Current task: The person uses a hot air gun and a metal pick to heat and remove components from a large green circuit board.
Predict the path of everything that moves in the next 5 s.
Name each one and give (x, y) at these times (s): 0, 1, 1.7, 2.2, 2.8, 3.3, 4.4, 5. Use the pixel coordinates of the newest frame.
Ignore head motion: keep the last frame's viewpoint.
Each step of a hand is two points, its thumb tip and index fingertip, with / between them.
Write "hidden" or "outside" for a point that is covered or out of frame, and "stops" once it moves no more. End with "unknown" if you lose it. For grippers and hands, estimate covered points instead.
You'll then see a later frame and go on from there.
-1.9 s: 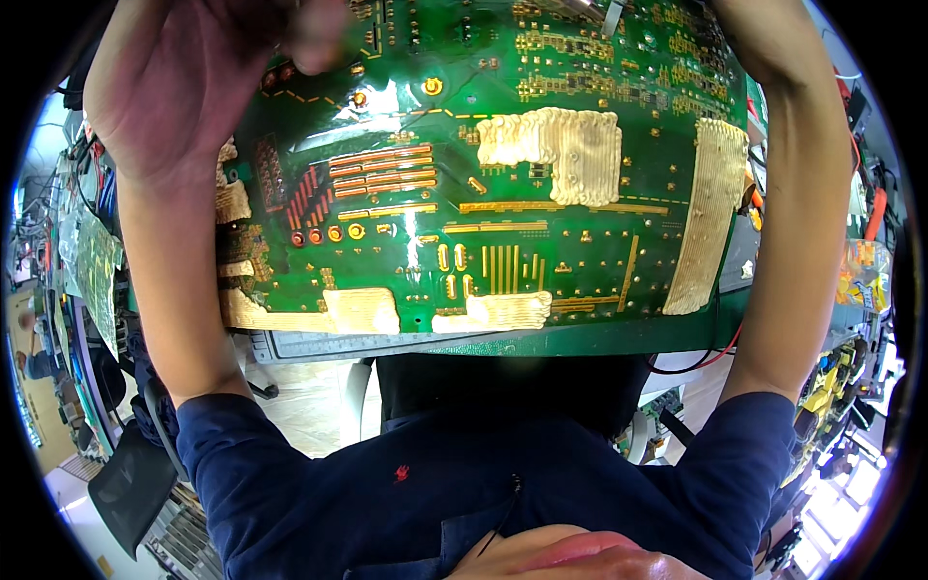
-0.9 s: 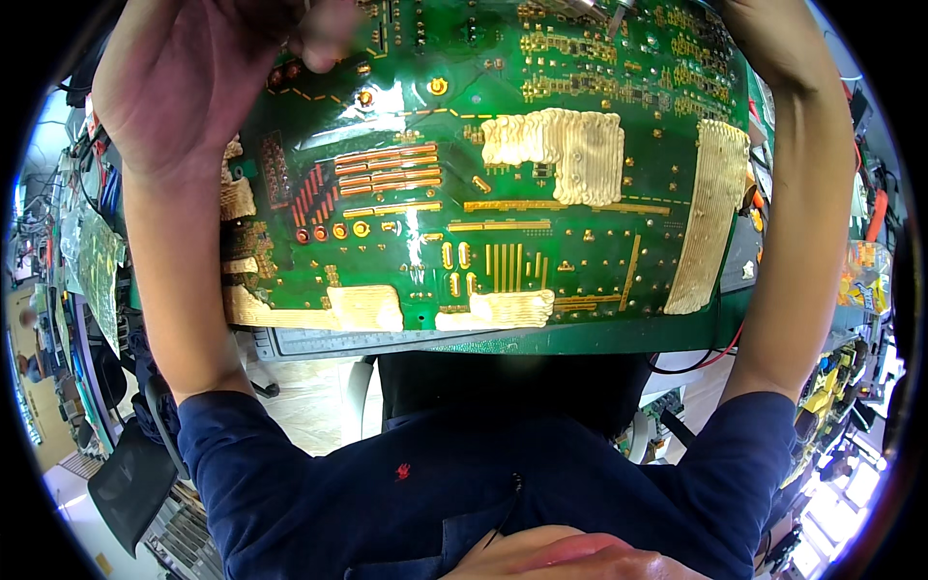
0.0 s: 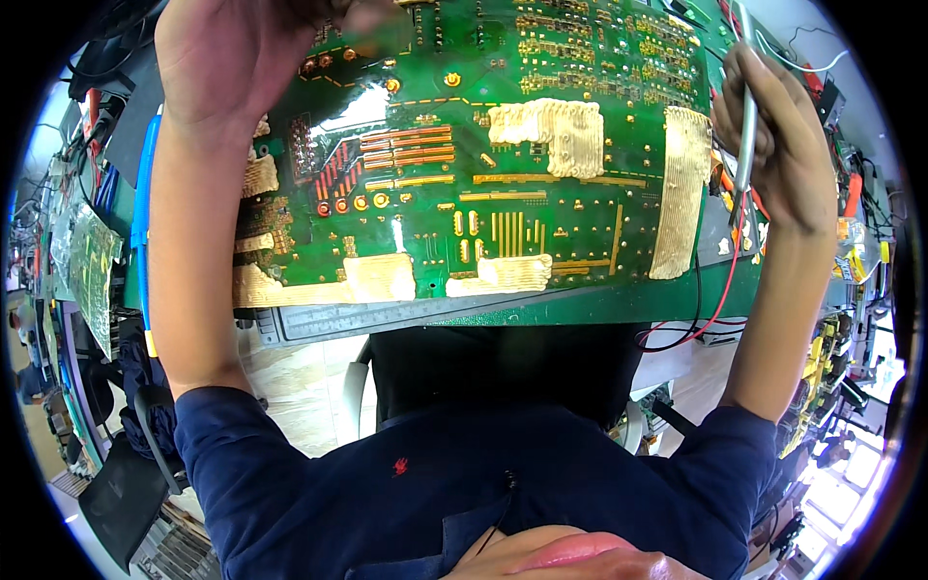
silver metal pick: (750, 99) (661, 131) (624, 117) (652, 128) (669, 139) (709, 87) (693, 59) (693, 59)
right hand: (750, 62)/(714, 63) (663, 147)/(654, 110) (642, 149)/(614, 107) (650, 147)/(642, 106) (652, 140)/(647, 101) (734, 89)/(703, 69) (722, 62)/(692, 49) (727, 64)/(692, 49)

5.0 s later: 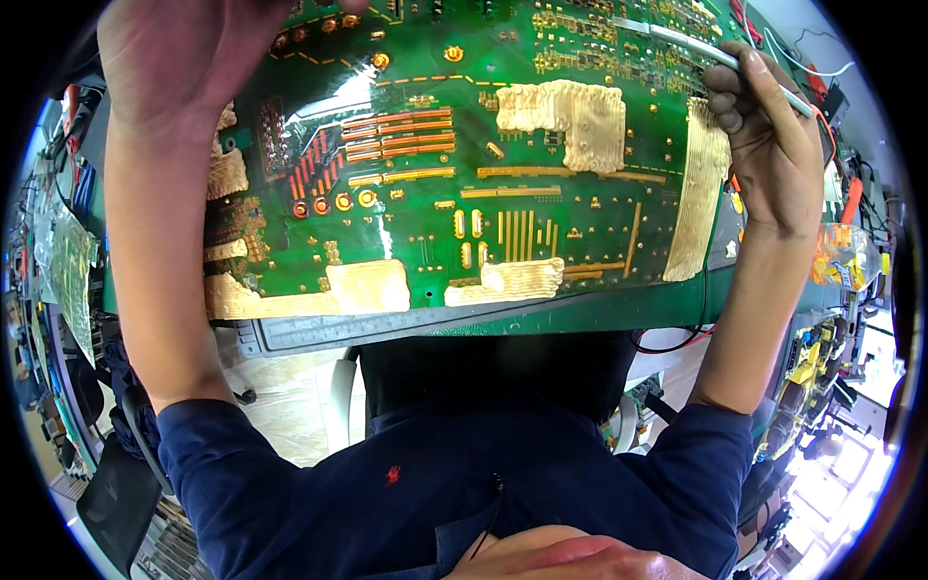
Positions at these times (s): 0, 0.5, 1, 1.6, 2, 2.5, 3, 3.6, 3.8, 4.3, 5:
silver metal pick: (721, 57) (723, 60) (732, 80) (704, 63) (711, 69) (701, 92) (679, 112) (684, 118) (683, 120) (701, 128) (643, 144)
right hand: (758, 67)/(720, 46) (759, 70)/(725, 50) (733, 88)/(730, 69) (716, 73)/(717, 59) (719, 78)/(721, 65) (703, 105)/(715, 97) (670, 128)/(688, 120) (684, 134)/(694, 111) (690, 138)/(692, 109) (662, 256)/(695, 107) (592, 349)/(627, 146)

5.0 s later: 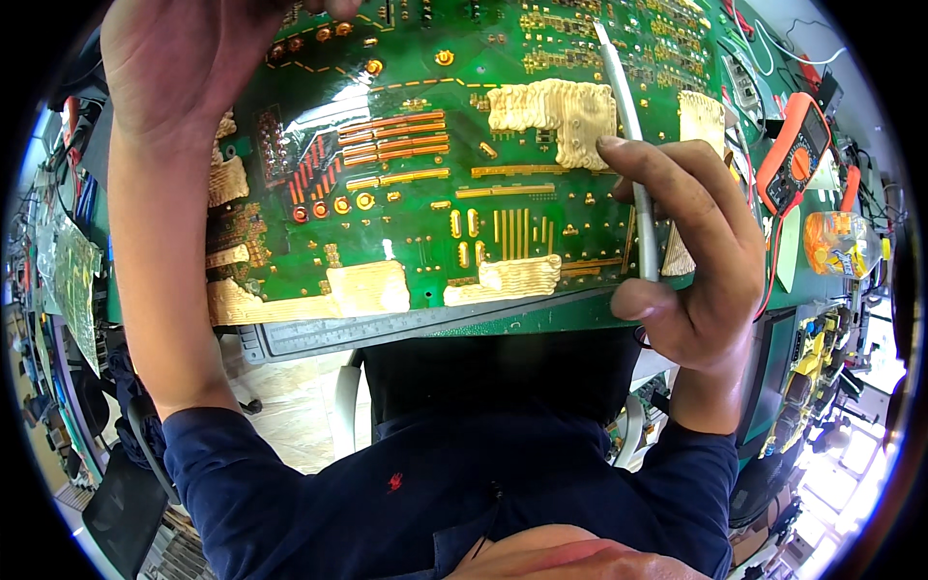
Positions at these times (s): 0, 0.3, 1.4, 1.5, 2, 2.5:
silver metal pick: (634, 136) (647, 135) (614, 140) (607, 135) stops
right hand: (592, 341)/(619, 141) (633, 357)/(635, 132) (558, 303)/(595, 141) (553, 304)/(591, 143) (541, 287)/(577, 141) (549, 307)/(592, 135)

